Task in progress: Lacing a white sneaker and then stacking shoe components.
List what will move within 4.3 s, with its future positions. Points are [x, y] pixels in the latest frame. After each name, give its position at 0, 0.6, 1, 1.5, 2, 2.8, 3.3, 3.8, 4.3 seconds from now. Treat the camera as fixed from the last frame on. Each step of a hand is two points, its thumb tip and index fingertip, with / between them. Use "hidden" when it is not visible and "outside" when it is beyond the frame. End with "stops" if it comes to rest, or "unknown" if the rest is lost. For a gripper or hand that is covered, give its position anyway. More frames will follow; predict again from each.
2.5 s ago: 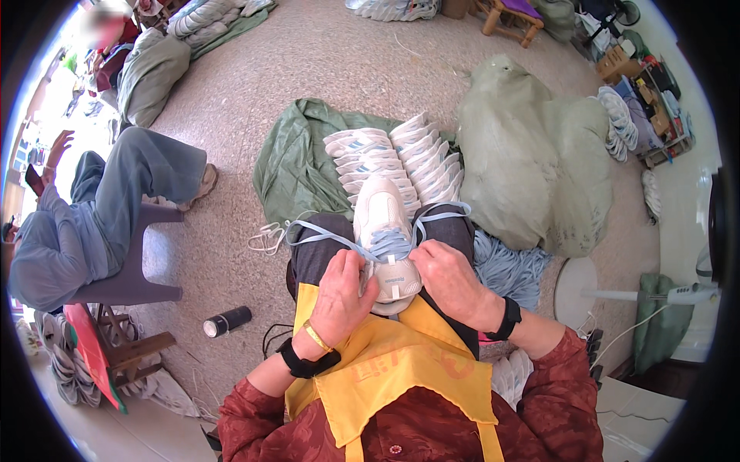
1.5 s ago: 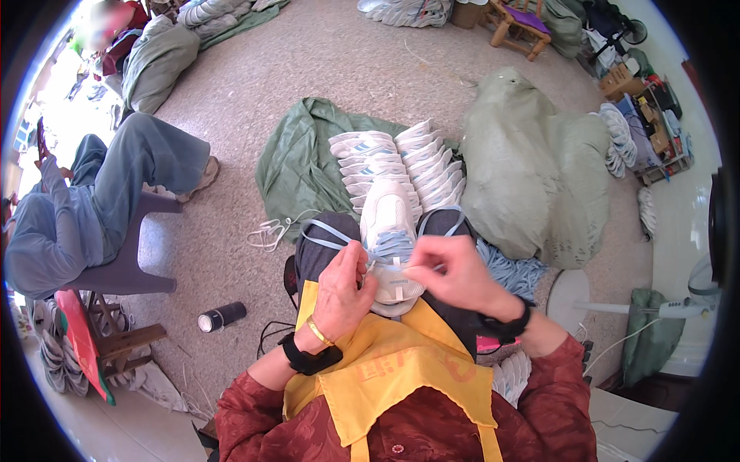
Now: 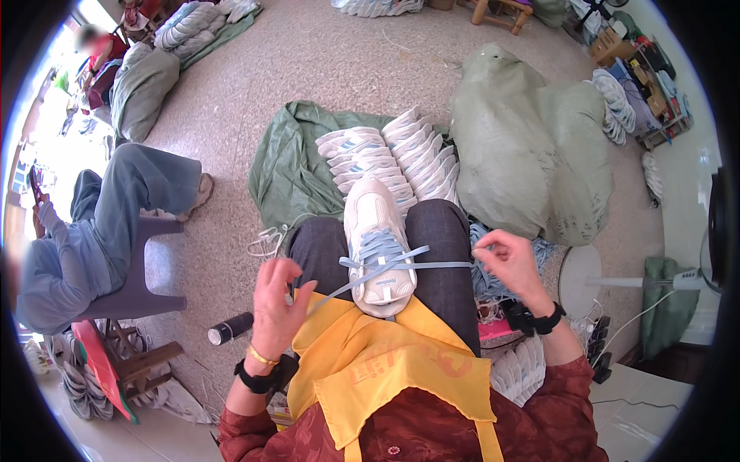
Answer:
left hand: [310, 285]/[299, 275] [356, 273]/[350, 270] [364, 269]/[352, 277] [362, 271]/[351, 267] [354, 260]/[345, 261] [346, 260]/[340, 257] [342, 259]/[334, 257] [351, 259]/[340, 255] [347, 271]/[330, 269]
right hand: [477, 251]/[478, 248] [426, 258]/[425, 245] [428, 258]/[432, 246] [426, 269]/[432, 261] [426, 265]/[433, 262] [426, 262]/[431, 261] [425, 264]/[432, 261] [429, 261]/[437, 262] [421, 257]/[428, 241]

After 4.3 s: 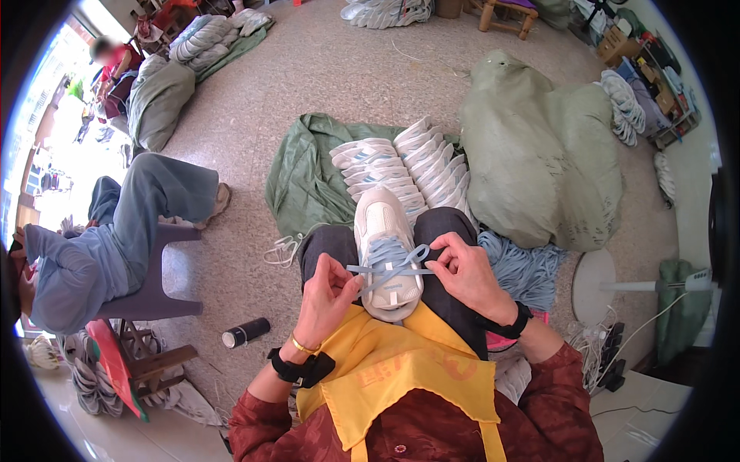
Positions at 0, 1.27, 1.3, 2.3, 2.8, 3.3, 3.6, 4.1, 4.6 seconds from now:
left hand: [357, 278]/[341, 275] [354, 295]/[347, 292] [352, 295]/[346, 292] [282, 317]/[277, 318] [255, 325]/[249, 325] [271, 227]/[266, 231] [354, 302]/[350, 300] [354, 294]/[347, 292] [351, 290]/[345, 290]
right hand: [430, 264]/[436, 249] [433, 269]/[441, 253] [433, 275]/[442, 256] [509, 257]/[505, 252] [525, 254]/[520, 252] [497, 181]/[483, 196] [442, 260]/[431, 257] [423, 264]/[426, 262] [420, 266]/[423, 265]

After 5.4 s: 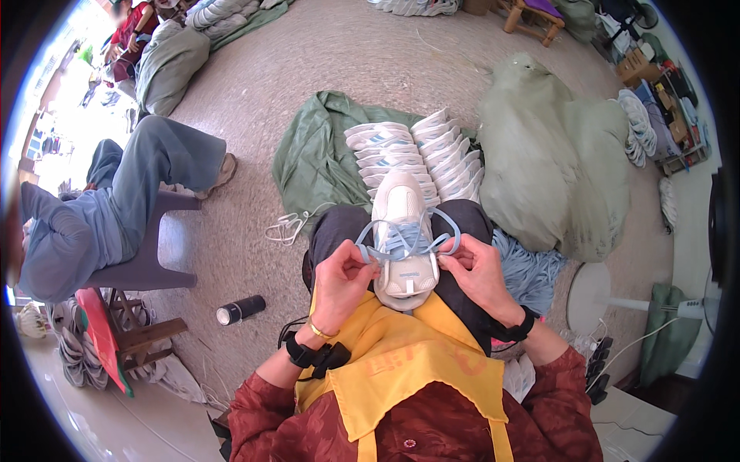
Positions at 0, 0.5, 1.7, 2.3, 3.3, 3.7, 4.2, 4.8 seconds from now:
left hand: [373, 264]/[363, 265] [377, 264]/[367, 264] [382, 262]/[369, 264] [377, 262]/[369, 264] [383, 279]/[374, 271] [386, 281]/[375, 271] [377, 270]/[373, 267] [376, 276]/[370, 273]
right hand: [443, 258]/[442, 251] [448, 266]/[452, 258] [433, 261]/[431, 257] [398, 274]/[397, 266] [442, 310]/[446, 308] [423, 332]/[428, 331] [438, 253]/[441, 232] [450, 268]/[454, 262]

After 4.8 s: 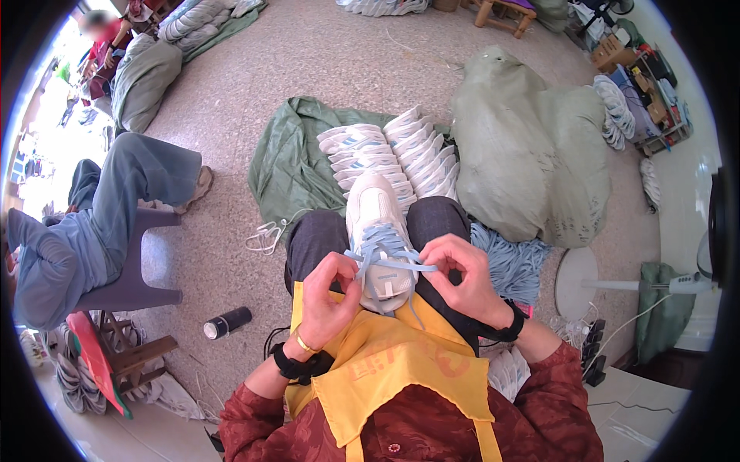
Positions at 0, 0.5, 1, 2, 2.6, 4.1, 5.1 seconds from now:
white sneaker upper: [380, 241] [380, 242] [380, 242] [378, 243] [373, 244] [360, 243] [354, 182]
light blue shoelace: [383, 249] [382, 250] [383, 250] [378, 248] [365, 239] [330, 200] [298, 113]
left hand: [355, 280]/[348, 278] [346, 267]/[339, 261] [323, 261]/[321, 258] [326, 267]/[318, 262] [376, 315]/[373, 299] [345, 269]/[325, 252] [334, 247]/[296, 226]
right hand: [428, 266]/[431, 260] [428, 250]/[429, 236] [437, 234]/[437, 228] [406, 266]/[416, 249] [394, 248]/[398, 233] [453, 229]/[447, 222] [418, 163]/[380, 148]

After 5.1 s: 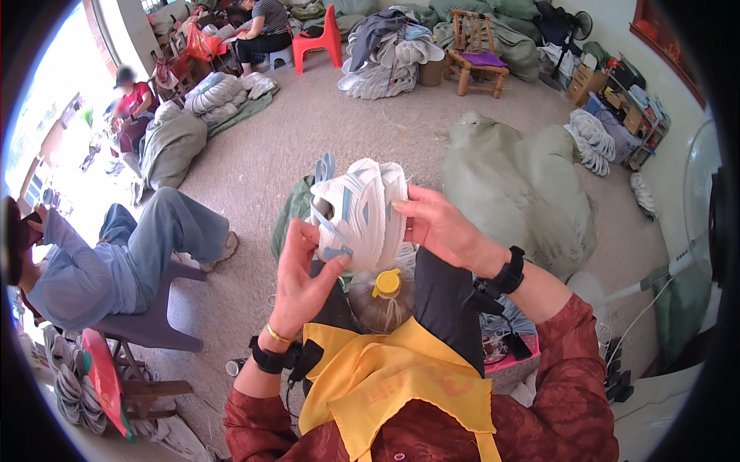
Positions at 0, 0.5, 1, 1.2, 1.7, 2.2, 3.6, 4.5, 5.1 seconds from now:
white sneaker upper: [358, 215] [362, 170] [380, 161] [358, 162] [346, 195] [347, 201] hidden hidden hidden
light blue shoelace: [324, 173] [333, 147] [359, 163] [342, 177] hidden hidden hidden hidden hidden
stack of white shoe uppers: [379, 215] [379, 215] [379, 215] [379, 215] [379, 215] [379, 194] [372, 240] [364, 259] [369, 251]
left hand: [347, 259]/[322, 244] [345, 225]/[332, 206] [318, 233]/[315, 228] [326, 233]/[324, 228] [358, 204]/[355, 188] [367, 217]/[363, 209] [346, 239]/[344, 233] [335, 223]/[321, 215] [400, 208]/[389, 190]
right hand: [395, 199]/[374, 195] [379, 165]/[369, 158] [384, 172]/[385, 165] [366, 177]/[366, 169] [365, 210]/[357, 206] [403, 245]/[408, 245] [406, 267]/[409, 271] [449, 287]/[452, 284] [446, 296]/[463, 269]

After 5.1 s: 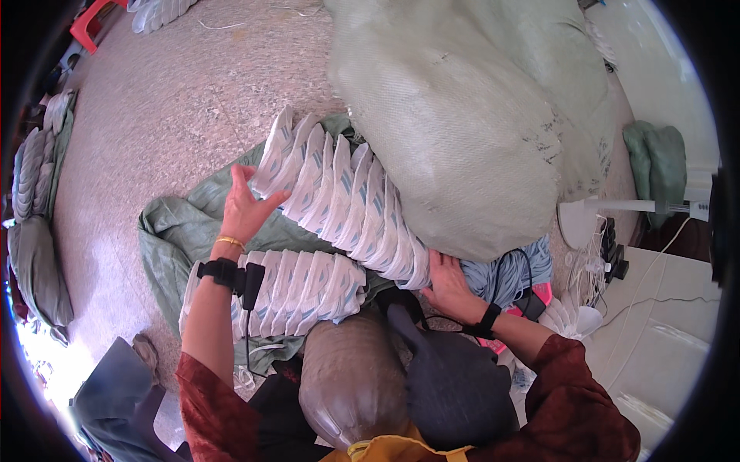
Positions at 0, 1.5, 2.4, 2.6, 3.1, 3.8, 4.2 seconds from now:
stack of white shoe uppers: [341, 198] [312, 196] [257, 204] [270, 204] [274, 204] [279, 198] [279, 198]
left hand: [286, 193]/[251, 169] [280, 217]/[267, 191] [225, 221]/[213, 203] [232, 222]/[224, 207] [215, 236]/[187, 232] [228, 279]/[214, 271] [236, 275]/[232, 263]
right hand: [423, 288]/[434, 240] [391, 265]/[395, 208] [345, 246]/[334, 180] [354, 246]/[333, 181] [362, 247]/[348, 181] [357, 281]/[356, 262] [363, 280]/[365, 263]

